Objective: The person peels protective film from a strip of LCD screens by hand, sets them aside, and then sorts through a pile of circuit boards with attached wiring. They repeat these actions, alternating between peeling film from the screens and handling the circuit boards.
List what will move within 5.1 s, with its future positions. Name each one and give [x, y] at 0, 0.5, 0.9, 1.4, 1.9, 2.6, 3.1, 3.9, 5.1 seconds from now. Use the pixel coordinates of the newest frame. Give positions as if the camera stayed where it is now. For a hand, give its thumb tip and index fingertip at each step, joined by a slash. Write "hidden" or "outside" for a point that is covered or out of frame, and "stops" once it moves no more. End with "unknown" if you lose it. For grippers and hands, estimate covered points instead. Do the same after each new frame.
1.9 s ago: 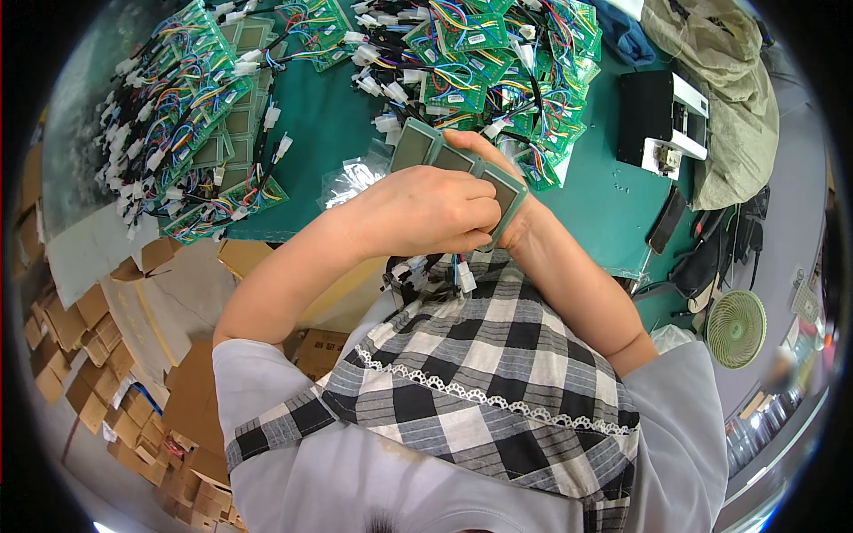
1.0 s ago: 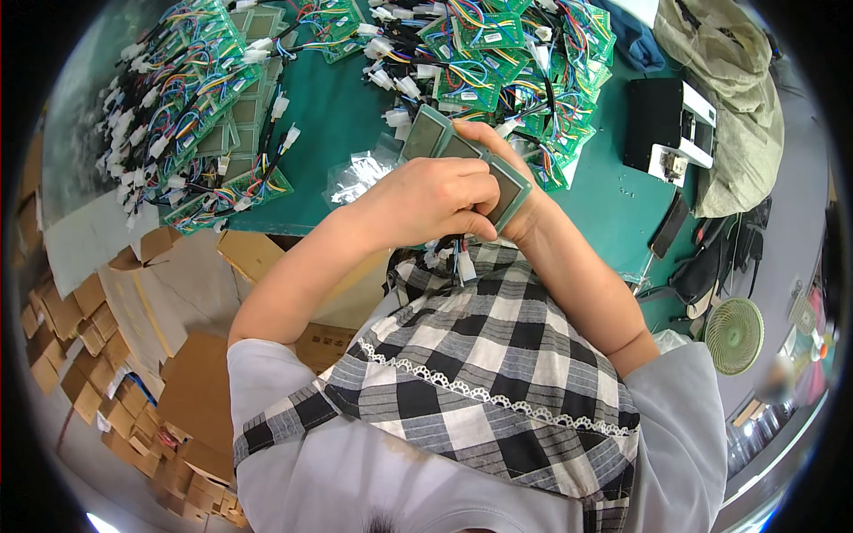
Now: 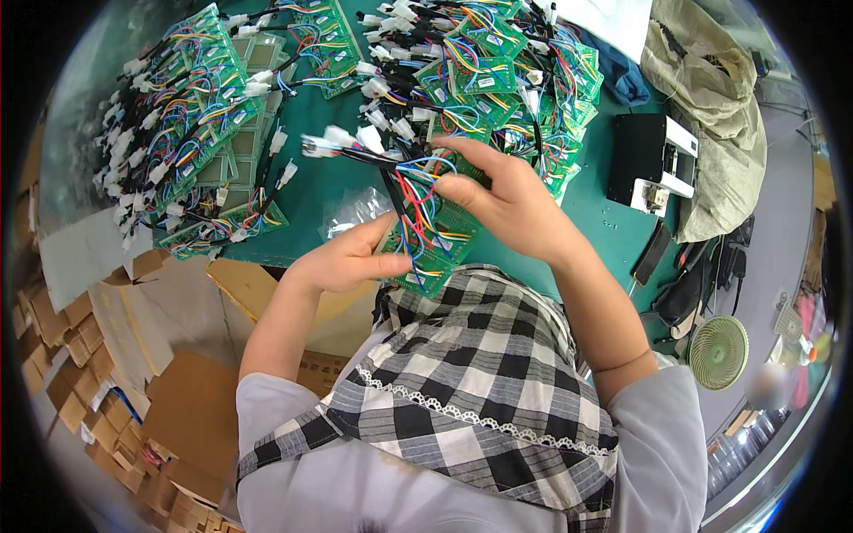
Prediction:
short strip of LCD circuit boards: [433, 227] [479, 194] [500, 154] [511, 169] [511, 209] [506, 198] hidden hidden hidden
long strip of LCD circuit boards: [323, 40] [323, 40] [323, 40] [323, 40] [312, 45] [213, 36] [462, 230] [535, 272] [550, 254]
single wired circuit board: hidden [556, 25] [556, 51] hidden hidden hidden hidden hidden hidden
single wired circuit board: hidden hidden [503, 83] [542, 77] [542, 77] [542, 77] hidden hidden hidden
left hand: [411, 262]/[425, 207] [456, 168]/[467, 188] [486, 103]/[492, 122] [483, 131]/[499, 153] [317, 91]/[303, 71] [118, 50]/[125, 26] [348, 132]/[377, 107] [424, 225]/[420, 164] [360, 233]/[355, 226]
right hand: [436, 192]/[436, 148] [545, 25]/[553, 17] [490, 101]/[505, 94] [502, 174]/[501, 155] [487, 227]/[500, 207] [524, 180]/[534, 159] [558, 158]/[443, 174] [567, 198]/[477, 202] [565, 209]/[506, 195]

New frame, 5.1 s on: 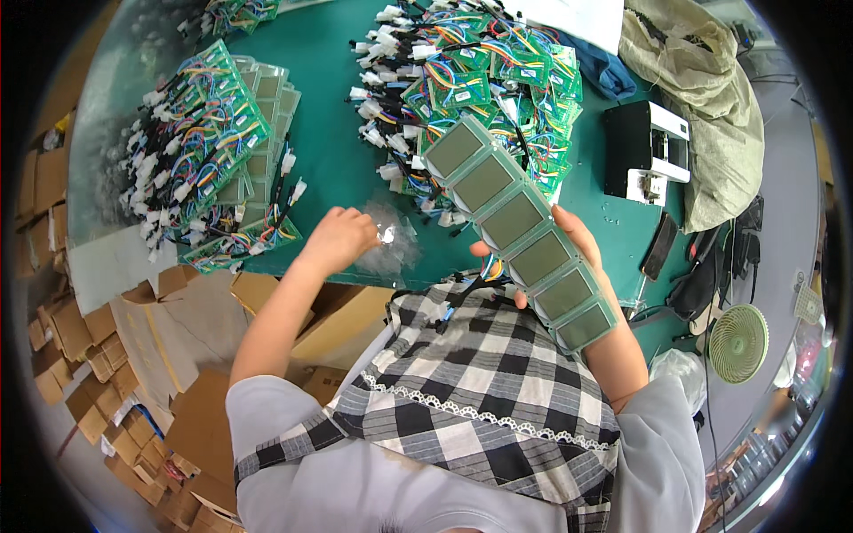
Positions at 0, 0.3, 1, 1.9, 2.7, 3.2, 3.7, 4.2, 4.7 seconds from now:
long strip of LCD circuit boards: [524, 233] [494, 252] [501, 234] [478, 239] [476, 242] [478, 246] [477, 246] [486, 230] [478, 234]
left hand: [371, 243]/[367, 237] [445, 243]/[429, 220] [373, 245]/[375, 237] [451, 252]/[442, 241] [447, 251]/[442, 241] [451, 268]/[437, 245] [449, 253]/[441, 242] [438, 260]/[422, 247] [471, 276]/[464, 256]
right hand: [556, 202]/[500, 194] [516, 212]/[471, 217] [527, 192]/[477, 191] [498, 201]/[458, 214] [493, 203]/[454, 221] [499, 204]/[458, 218] [495, 205]/[456, 217] [509, 182]/[463, 191] [486, 187]/[445, 206]

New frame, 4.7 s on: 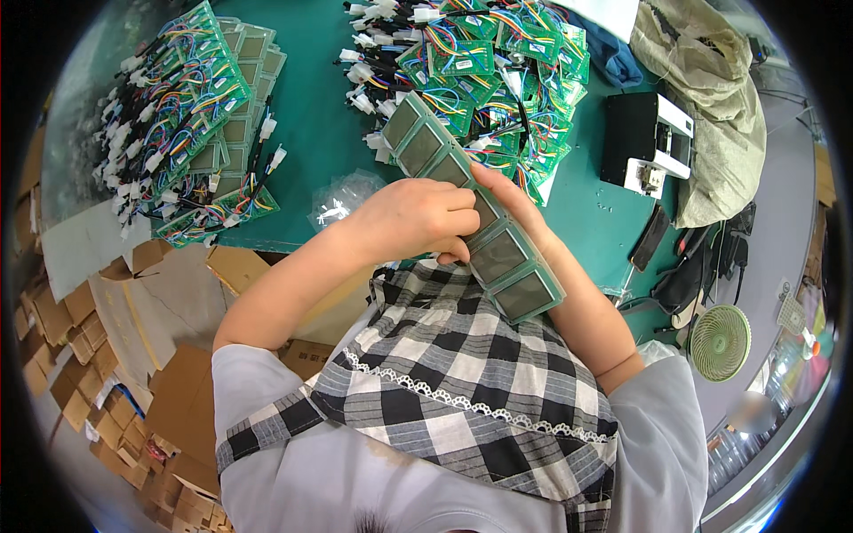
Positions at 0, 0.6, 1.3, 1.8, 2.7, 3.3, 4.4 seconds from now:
long strip of LCD circuit boards: [472, 209] [483, 197] [478, 199] [479, 190] [472, 208] [486, 199] [441, 219]
left hand: [458, 254]/[452, 232] [390, 228]/[378, 223] [472, 265]/[471, 254] [400, 227]/[385, 223] [495, 315]/[488, 306] [364, 230]/[356, 223] [431, 179]/[443, 166]
right hand: [479, 161]/[433, 179] [507, 153]/[452, 158] [491, 154]/[441, 165] [502, 146]/[446, 153] [484, 152]/[433, 161] [538, 194]/[465, 182] [510, 89]/[520, 62]

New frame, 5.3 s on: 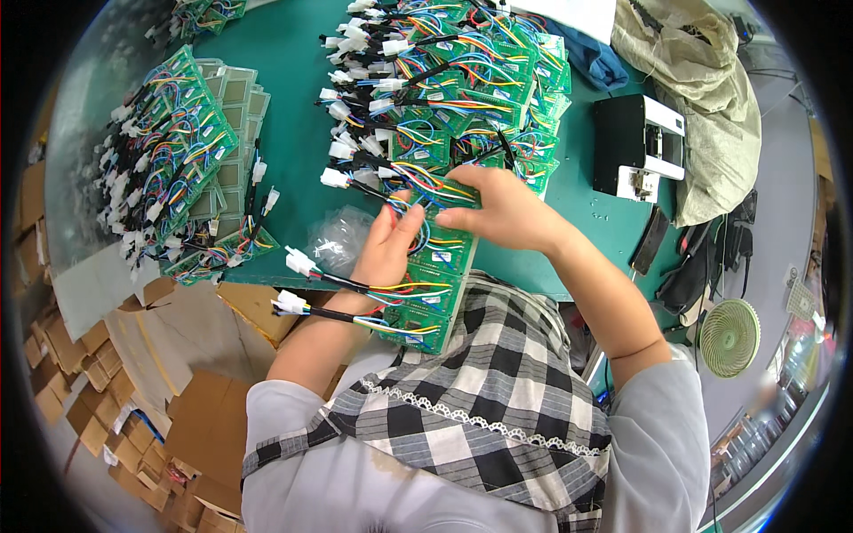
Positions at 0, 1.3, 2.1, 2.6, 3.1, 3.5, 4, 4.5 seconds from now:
long strip of LCD circuit boards: [429, 260] [457, 229] hidden hidden hidden hidden hidden hidden
long strip of LCD circuit boards: [191, 107] [191, 107] [175, 108] [120, 109] [203, 176] [263, 308] [428, 269] [477, 252]
left hand: [417, 208]/[426, 194] [431, 217]/[441, 223] [243, 134]/[220, 89] [124, 120]/[113, 118] unknown
right hand: [442, 220]/[447, 187] [468, 186]/[482, 176] [471, 142]/[472, 99] unknown

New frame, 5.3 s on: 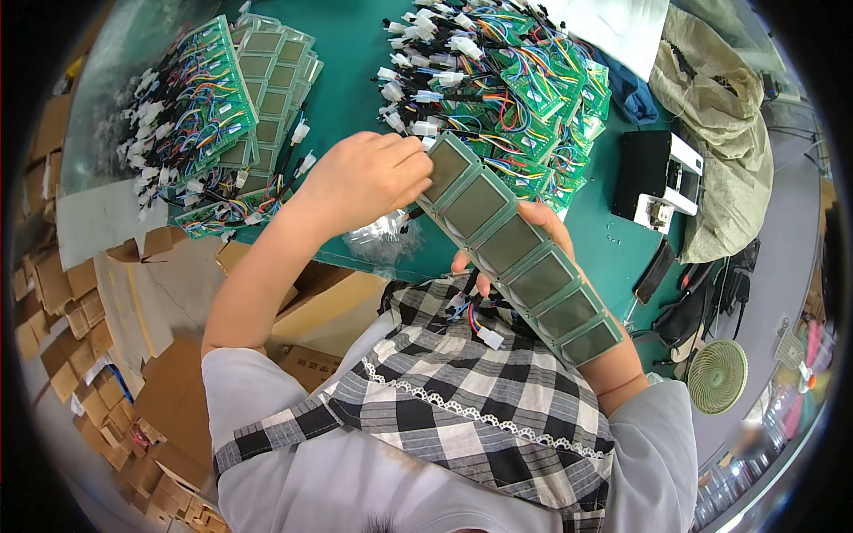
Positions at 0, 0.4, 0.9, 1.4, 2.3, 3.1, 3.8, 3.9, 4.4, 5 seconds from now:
long strip of LCD circuit boards: [513, 249] [526, 243] [512, 250] [515, 239] [498, 240] [496, 244] [499, 250] stops
left hand: [420, 194]/[408, 184] [378, 238]/[373, 230] [452, 235]/[436, 212] [378, 242]/[377, 233] [471, 251]/[459, 234] [461, 249]/[454, 237] [462, 252]/[453, 241] [463, 253]/[453, 241] [469, 270]/[461, 239] [465, 256]/[456, 242]
right hand: [524, 203]/[458, 215] [533, 183]/[478, 172] [503, 194]/[452, 197] [515, 173]/[465, 168] [485, 177]/[461, 190] [484, 179]/[453, 194] [483, 183]/[454, 197] [483, 184]/[454, 199] [464, 256]/[477, 192] [476, 201]/[456, 203]

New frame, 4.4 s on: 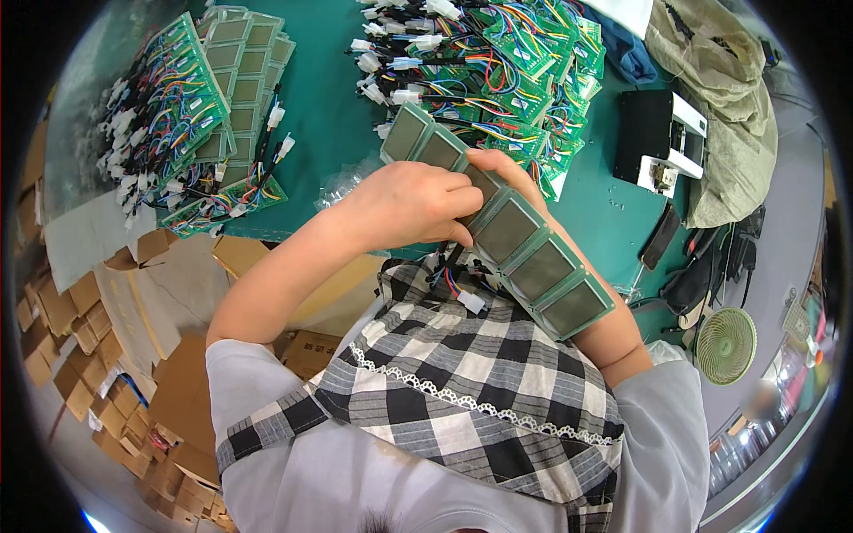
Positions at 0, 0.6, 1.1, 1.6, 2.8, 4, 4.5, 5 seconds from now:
long strip of LCD circuit boards: [496, 223] [494, 225] [499, 224] [492, 214] [504, 191] [479, 182] stops
left hand: [463, 243]/[451, 210] [457, 229]/[446, 213] [461, 224]/[448, 209] [425, 202]/[426, 189] [360, 208]/[365, 199] [498, 253]/[490, 249] stops
right hand: [457, 228]/[465, 158] [467, 169]/[445, 172] [484, 171]/[455, 181] [486, 146]/[443, 160] [497, 127]/[449, 128] [465, 120]/[422, 129] stops

